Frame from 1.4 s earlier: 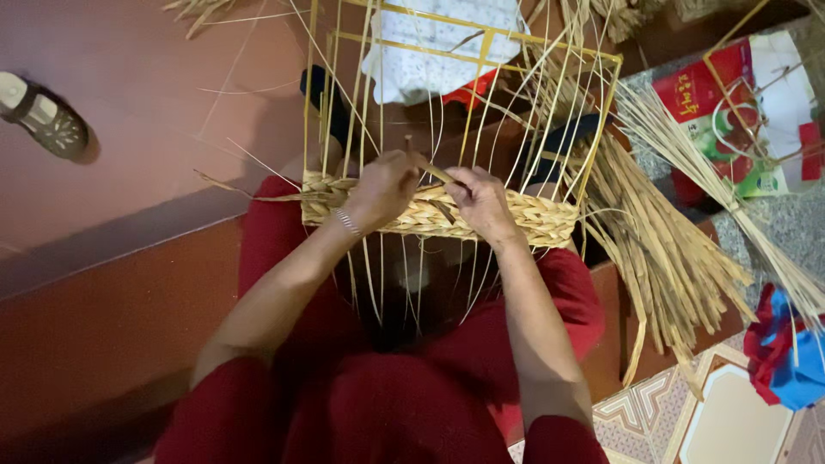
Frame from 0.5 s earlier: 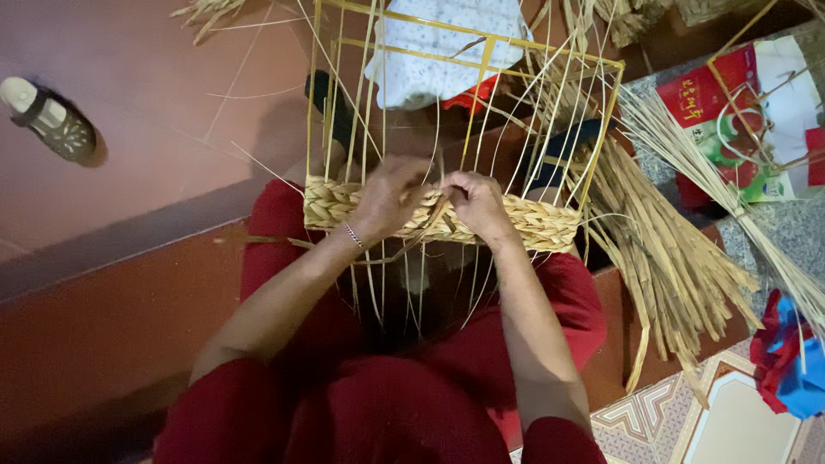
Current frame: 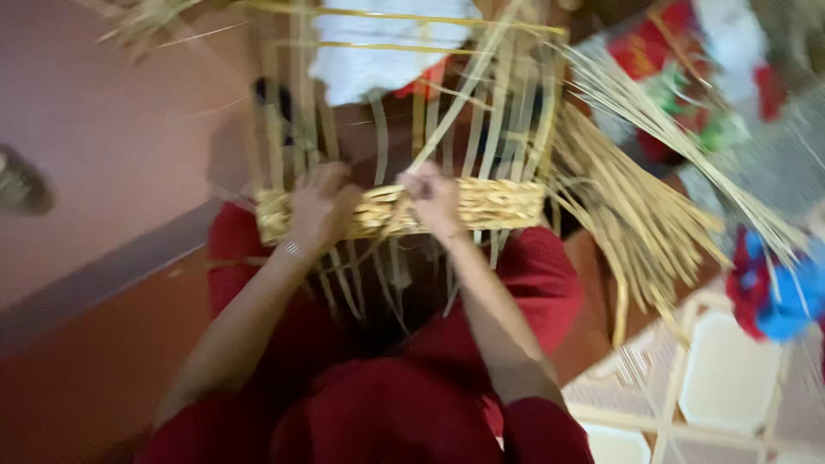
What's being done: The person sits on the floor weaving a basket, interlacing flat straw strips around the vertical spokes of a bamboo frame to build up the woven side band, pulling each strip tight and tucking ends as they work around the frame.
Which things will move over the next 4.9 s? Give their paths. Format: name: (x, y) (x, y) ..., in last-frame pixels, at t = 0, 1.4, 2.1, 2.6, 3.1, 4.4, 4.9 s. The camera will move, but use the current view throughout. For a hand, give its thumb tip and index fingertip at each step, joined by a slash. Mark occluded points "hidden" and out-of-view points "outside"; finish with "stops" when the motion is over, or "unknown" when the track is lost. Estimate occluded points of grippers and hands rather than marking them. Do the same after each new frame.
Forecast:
brownish flat straw strip: (355, 260) (340, 249) stops
golden flat straw strip: hidden hidden (590, 328) (587, 271) outside (254, 212) (267, 198)
left hand: (349, 195)/(351, 195) (292, 203)/(280, 206) (298, 199)/(282, 204) (293, 199)/(282, 203) (310, 192)/(293, 168) (348, 186)/(342, 184) (365, 168)/(356, 166)
right hand: (402, 181)/(408, 189) (619, 264)/(628, 249) (600, 278)/(606, 281) (584, 298)/(595, 298) outside (405, 167)/(407, 154) (387, 173)/(394, 176)

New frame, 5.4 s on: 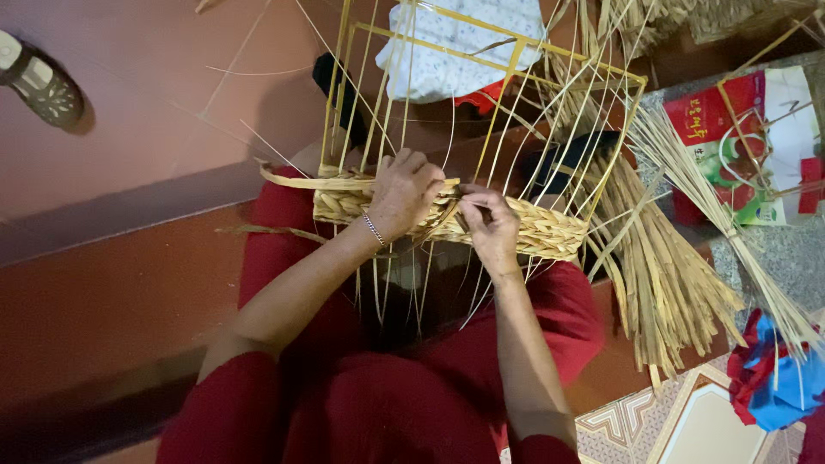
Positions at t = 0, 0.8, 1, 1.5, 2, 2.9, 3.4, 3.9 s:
brownish flat straw strip: (299, 233) (311, 236) (294, 228) (345, 138) (408, 116) hidden hidden hidden
golden flat straw strip: (342, 184) (351, 188) (353, 188) (335, 188) (335, 188) (358, 198) (371, 199) (361, 190)
left hand: (444, 186)/(438, 181) (411, 247)/(405, 231) (374, 218)/(376, 215) (410, 192)/(417, 185) (446, 157)/(442, 151) (390, 201)/(384, 184) (379, 207)/(377, 192) (380, 227)/(381, 208)
right hand: (460, 203)/(464, 199) (461, 180)/(468, 160) (450, 184)/(438, 175) (447, 191)/(442, 184) (452, 184)/(446, 182) (430, 189)/(431, 188) (438, 178)/(440, 182) (438, 171)/(426, 163)

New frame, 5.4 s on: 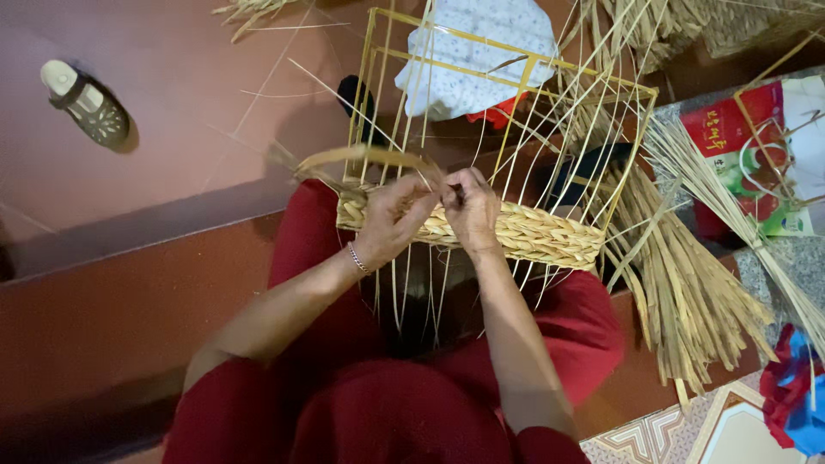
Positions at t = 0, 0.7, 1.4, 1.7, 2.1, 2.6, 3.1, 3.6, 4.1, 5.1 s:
basket with yellow frame and woven band: (469, 229) (473, 229) (473, 230) (473, 230) (472, 228) (476, 228) (461, 229) (474, 229) (472, 229) (444, 231)
golden flat straw strip: (367, 153) (404, 149) (362, 140) (363, 149) (371, 198) (333, 177) (330, 135) (390, 89) (344, 121) hidden
left hand: (436, 197)/(441, 188) (394, 151)/(396, 128) (434, 148)/(425, 87) (399, 207)/(400, 201) (372, 199)/(360, 194) (377, 217)/(375, 199) (386, 176)/(401, 168) (422, 145)/(419, 141) (408, 172)/(407, 150) (338, 189)/(319, 191)
right hand: (447, 186)/(449, 184) (442, 186)/(446, 181) (432, 191)/(430, 190) (438, 187)/(442, 195) (441, 184)/(444, 192) (436, 176)/(438, 165) (423, 192)/(420, 191) (432, 191)/(430, 188) (425, 192)/(419, 183) (636, 321)/(637, 315)

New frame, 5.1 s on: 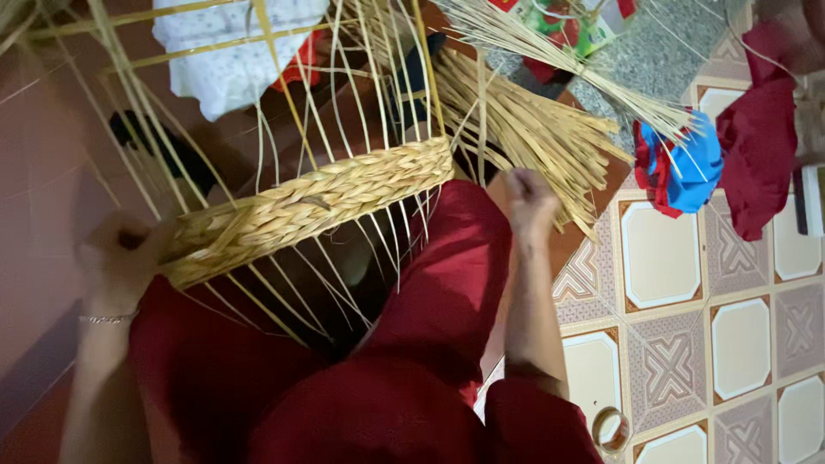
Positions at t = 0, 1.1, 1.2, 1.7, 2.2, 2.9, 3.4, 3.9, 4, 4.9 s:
basket with yellow frame and woven band: (312, 200) (299, 197) (302, 198) (299, 189) (299, 189) (299, 189) (299, 189) (298, 178) (305, 177) (328, 177)
pair of pale flat straw strips: hidden (554, 145) (591, 148) (471, 197) (407, 170) (274, 173) outside (136, 278) (140, 283) (144, 230)
left hand: (168, 226)/(149, 240) (157, 219)/(144, 228) (152, 217)/(132, 219) (420, 287)/(458, 279) (388, 246)/(389, 238) (271, 160)/(286, 168) (10, 248)/(32, 207) (233, 243)/(226, 230) (237, 247)/(229, 231) (237, 173)/(224, 168)
right hand: (512, 177)/(511, 172) (527, 159)/(521, 157) (560, 164)/(552, 165) (462, 223)/(448, 216) (397, 204)/(380, 198) (330, 249)/(319, 227) (304, 227)/(287, 197) (293, 212)/(282, 195) (291, 217)/(281, 200) (276, 165)/(275, 163)

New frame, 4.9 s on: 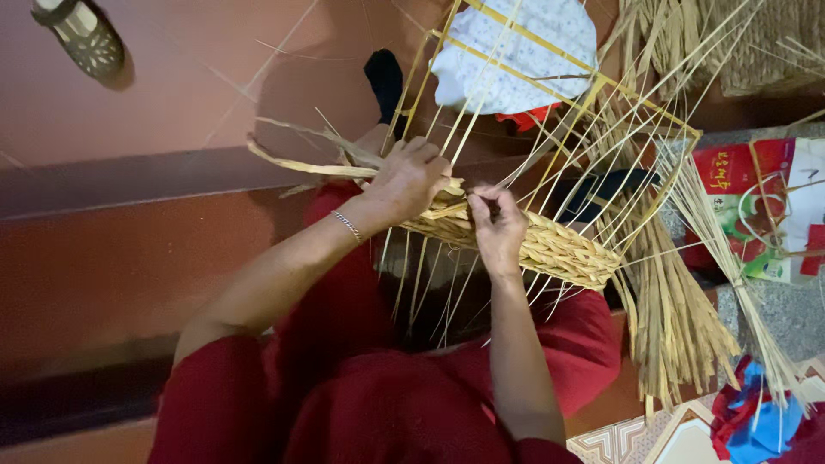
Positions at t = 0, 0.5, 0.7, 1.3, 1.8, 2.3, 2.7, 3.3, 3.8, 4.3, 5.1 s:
pair of pale flat straw strips: (355, 170) (364, 163) (362, 162) (350, 155) (352, 159) (407, 111) (418, 103) (331, 82) (378, 103) (350, 143) (327, 141)
left hand: (446, 183)/(441, 173) (452, 194)/(450, 186) (442, 201)/(449, 189) (387, 184)/(402, 170) (396, 184)/(407, 168) (430, 189)/(436, 180) (454, 140)/(452, 133) (454, 180)/(453, 176) (390, 175)/(389, 172) (394, 178)/(398, 166) (255, 118)/(246, 59)
right hand: (472, 196)/(474, 195) (473, 199)/(480, 198) (471, 176)/(476, 171) (452, 192)/(448, 181) (442, 210)/(443, 183) (459, 185)/(463, 187) (460, 178)/(462, 179) (439, 175)/(438, 178) (446, 170)/(449, 176) (450, 170)/(453, 176) (448, 161)/(460, 157)

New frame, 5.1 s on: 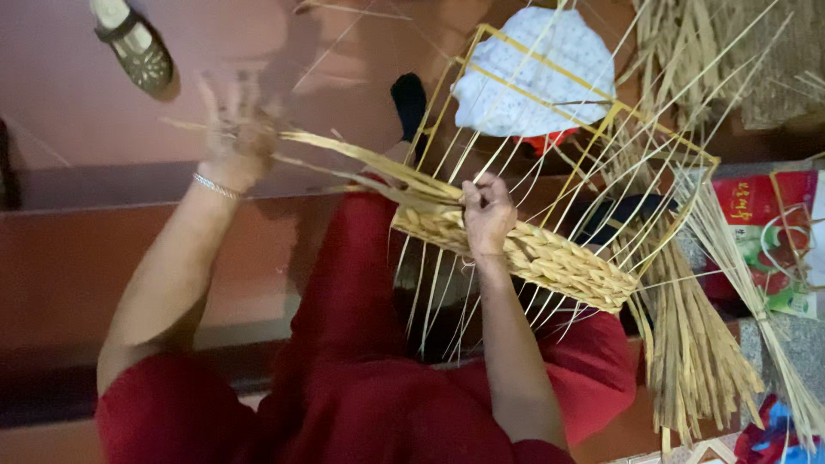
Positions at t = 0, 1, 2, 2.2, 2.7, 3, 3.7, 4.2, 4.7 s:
pair of pale flat straw strips: (355, 157) (356, 141) (424, 128) (352, 133) (364, 177) (349, 159) (342, 134) (427, 127) (384, 118)
left hand: (290, 133)/(287, 81) (414, 158)/(417, 148) (440, 189)/(439, 191) (449, 199)/(451, 193) (404, 180)/(404, 173) (422, 205)/(426, 183) (354, 120)/(363, 116) (443, 165)/(437, 161) (396, 126)/(412, 144)
right hand: (467, 182)/(479, 178) (452, 200)/(455, 186) (458, 186)/(460, 179) (453, 190)/(449, 185) (455, 182)/(455, 184) (452, 183)/(475, 160) (434, 198)/(433, 185) (459, 182)/(463, 188) (450, 176)/(453, 168)

